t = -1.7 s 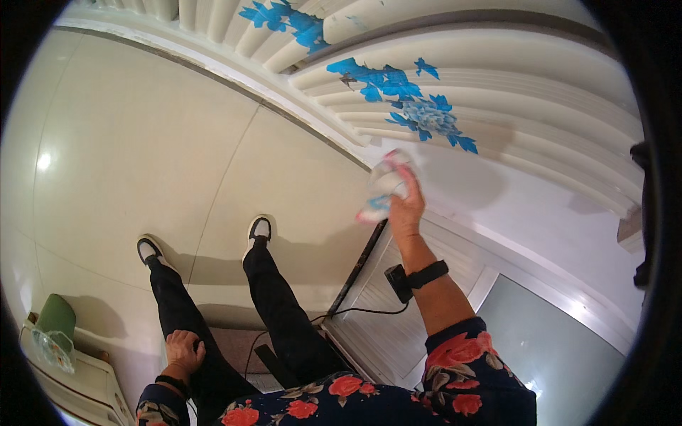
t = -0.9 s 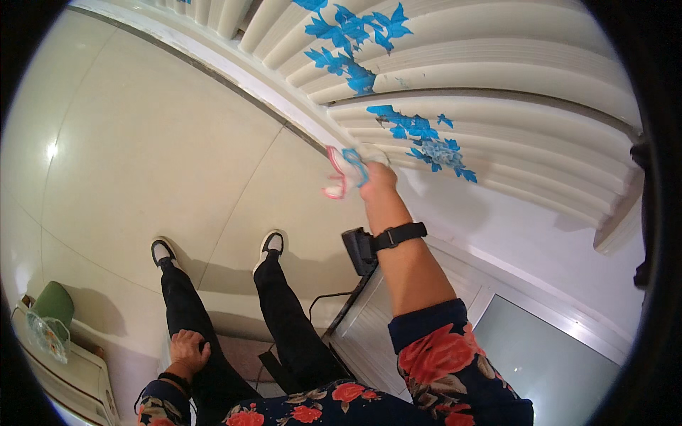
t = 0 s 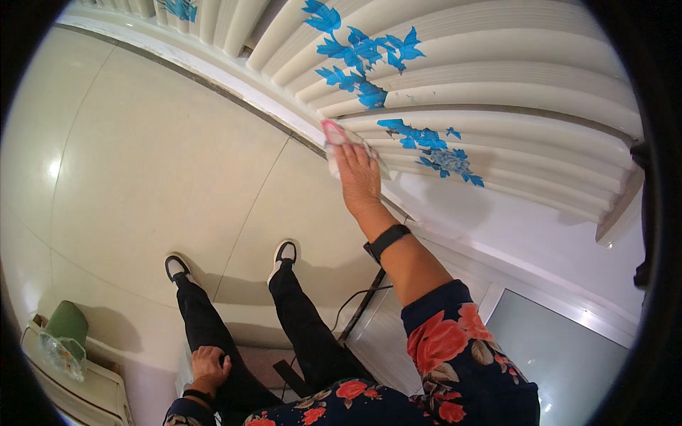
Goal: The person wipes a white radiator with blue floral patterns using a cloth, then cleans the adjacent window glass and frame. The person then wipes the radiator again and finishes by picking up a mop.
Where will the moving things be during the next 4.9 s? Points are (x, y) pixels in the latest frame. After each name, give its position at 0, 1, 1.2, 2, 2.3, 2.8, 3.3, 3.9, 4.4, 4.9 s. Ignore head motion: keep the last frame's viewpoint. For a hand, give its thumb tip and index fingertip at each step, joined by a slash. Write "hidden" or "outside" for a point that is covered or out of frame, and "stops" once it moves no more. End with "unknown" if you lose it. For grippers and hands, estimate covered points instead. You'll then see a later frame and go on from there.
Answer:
white cloth with pink and blue trim: (343, 146) (402, 153) hidden (590, 35) hidden outside (348, 99) (293, 77) (257, 65) (291, 82)
left hand: (227, 359)/(222, 356) (224, 349)/(218, 347) (220, 341)/(214, 341) (224, 337)/(218, 336) (230, 344)/(222, 344) (230, 347)/(223, 347) (230, 351)/(223, 351) (232, 354)/(227, 354) (228, 362)/(223, 359) (231, 357)/(225, 354)
right hand: (346, 171)/(340, 147) (420, 175)/(406, 150) (597, 198)/(618, 164) (599, 91)/(591, 51) unknown

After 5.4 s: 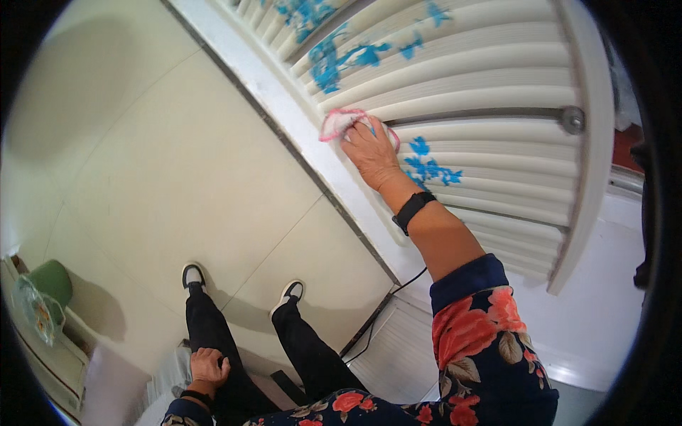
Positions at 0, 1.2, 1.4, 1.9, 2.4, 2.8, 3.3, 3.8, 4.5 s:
white cloth with pink and blue trim: (354, 127) hidden hidden (596, 106) (586, 149) (568, 11) hidden hidden (478, 69)
left hand: (227, 361)/(221, 360) (225, 376)/(209, 366) (232, 374)/(216, 362) (217, 348)/(203, 341) (168, 316)/(159, 307) (139, 317)/(135, 304) (89, 309)/(90, 302) (141, 315)/(136, 303) (156, 318)/(152, 312)

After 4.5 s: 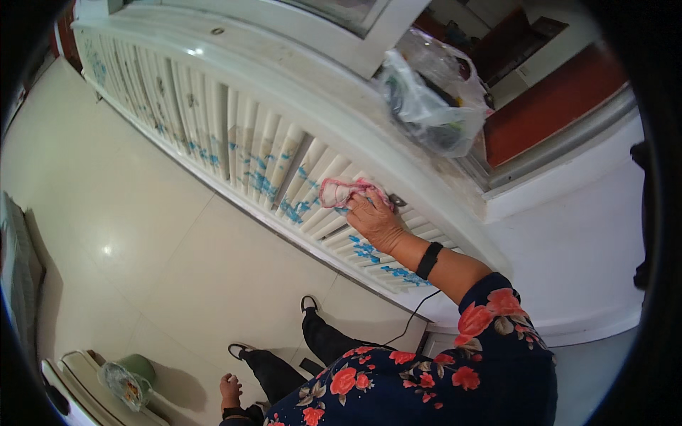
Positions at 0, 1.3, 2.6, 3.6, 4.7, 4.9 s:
white cloth with pink and blue trim: (350, 194) (312, 230) (340, 160) (271, 205) (340, 184) (372, 199)
left hand: (234, 376)/(231, 373) (288, 383)/(284, 381) (271, 376)/(268, 377) (277, 384)/(275, 384) (241, 367)/(238, 364) (220, 372)/(217, 369)
right hand: (357, 220)/(356, 214) (320, 245)/(318, 244) (348, 187)/(331, 180) (276, 221)/(273, 219) (345, 208)/(341, 203) (373, 219)/(369, 213)

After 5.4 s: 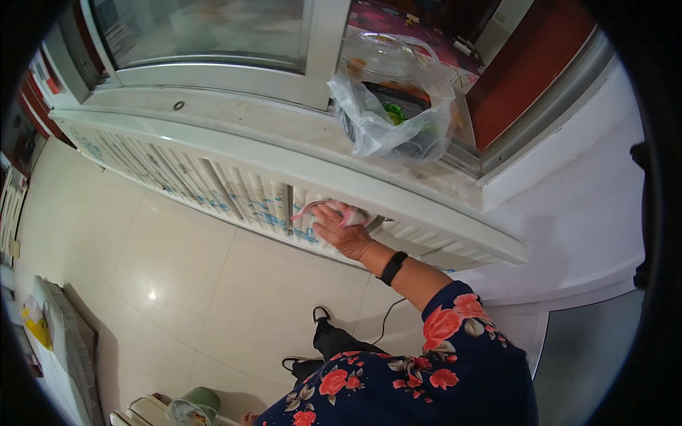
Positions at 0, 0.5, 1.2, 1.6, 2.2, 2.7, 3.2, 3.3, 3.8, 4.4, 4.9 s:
white cloth with pink and blue trim: (331, 214) (304, 212) (281, 163) (199, 138) (167, 128) (289, 165) (195, 138) (178, 134) (144, 124) (278, 161) (264, 157)
left hand: (249, 408)/(248, 406) (239, 374)/(236, 370) (187, 370)/(186, 368) (207, 373)/(207, 369) (215, 388)/(214, 385) (203, 364)/(201, 360) (194, 361)/(194, 359) (182, 356)/(182, 355) (165, 361)/(165, 359) (169, 345)/(169, 341) (209, 360)/(209, 357)
right hand: (322, 231)/(315, 226) (304, 229)/(298, 223) (267, 184)/(260, 173) (179, 160)/(178, 153) (153, 153)/(153, 149) (273, 195)/(270, 185) (174, 158)/(173, 150) (157, 152)/(157, 144) (133, 146)/(131, 141) (270, 191)/(259, 178) (252, 185)/(244, 175)

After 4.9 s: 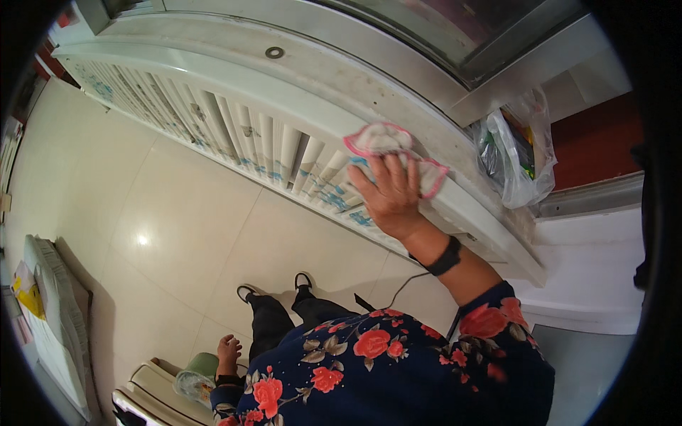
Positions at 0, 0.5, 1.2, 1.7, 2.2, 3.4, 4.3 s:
white cloth with pink and blue trim: (389, 154) (332, 116) (377, 180) (311, 158) (370, 174) (328, 197) (304, 183)
left hand: (234, 339)/(232, 334) (228, 338)/(226, 334) (243, 374)/(241, 370) (262, 366)/(260, 363) (277, 355)/(273, 352) (331, 353)/(322, 347) (332, 347)/(329, 345)
right hand: (365, 182)/(359, 169) (312, 157)/(311, 150) (376, 197)/(362, 189) (313, 178)/(306, 175) (374, 195)/(354, 187) (333, 211)/(323, 204) (310, 195)/(306, 192)

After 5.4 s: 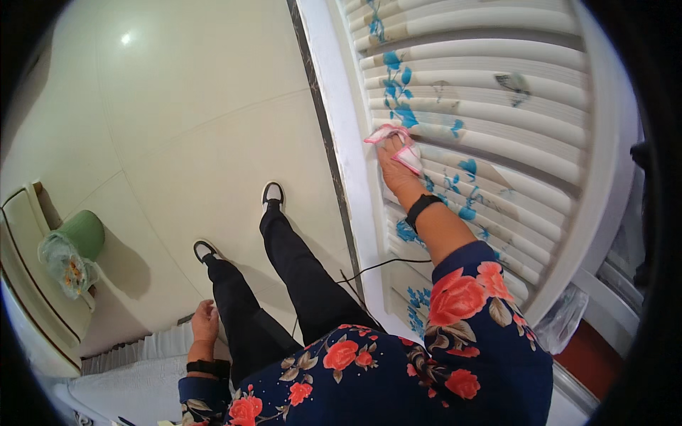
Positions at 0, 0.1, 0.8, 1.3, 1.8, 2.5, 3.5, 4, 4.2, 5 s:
white cloth with pink and blue trim: (395, 145) (390, 144) (461, 135) (602, 176) (567, 172) (508, 93) (591, 200) hidden hidden hidden
left hand: (212, 312)/(208, 304) (219, 306)/(216, 298) (174, 295)/(170, 285) (146, 259)/(142, 246) (141, 273)/(136, 262) (170, 262)/(166, 249) (596, 187)/(592, 159) unknown
right hand: (387, 153)/(386, 148) (378, 153)/(376, 147) (443, 145)/(442, 143) (585, 197)/(587, 191) (545, 186)/(558, 163) (489, 103)/(484, 84) (604, 223)/(597, 175) unknown

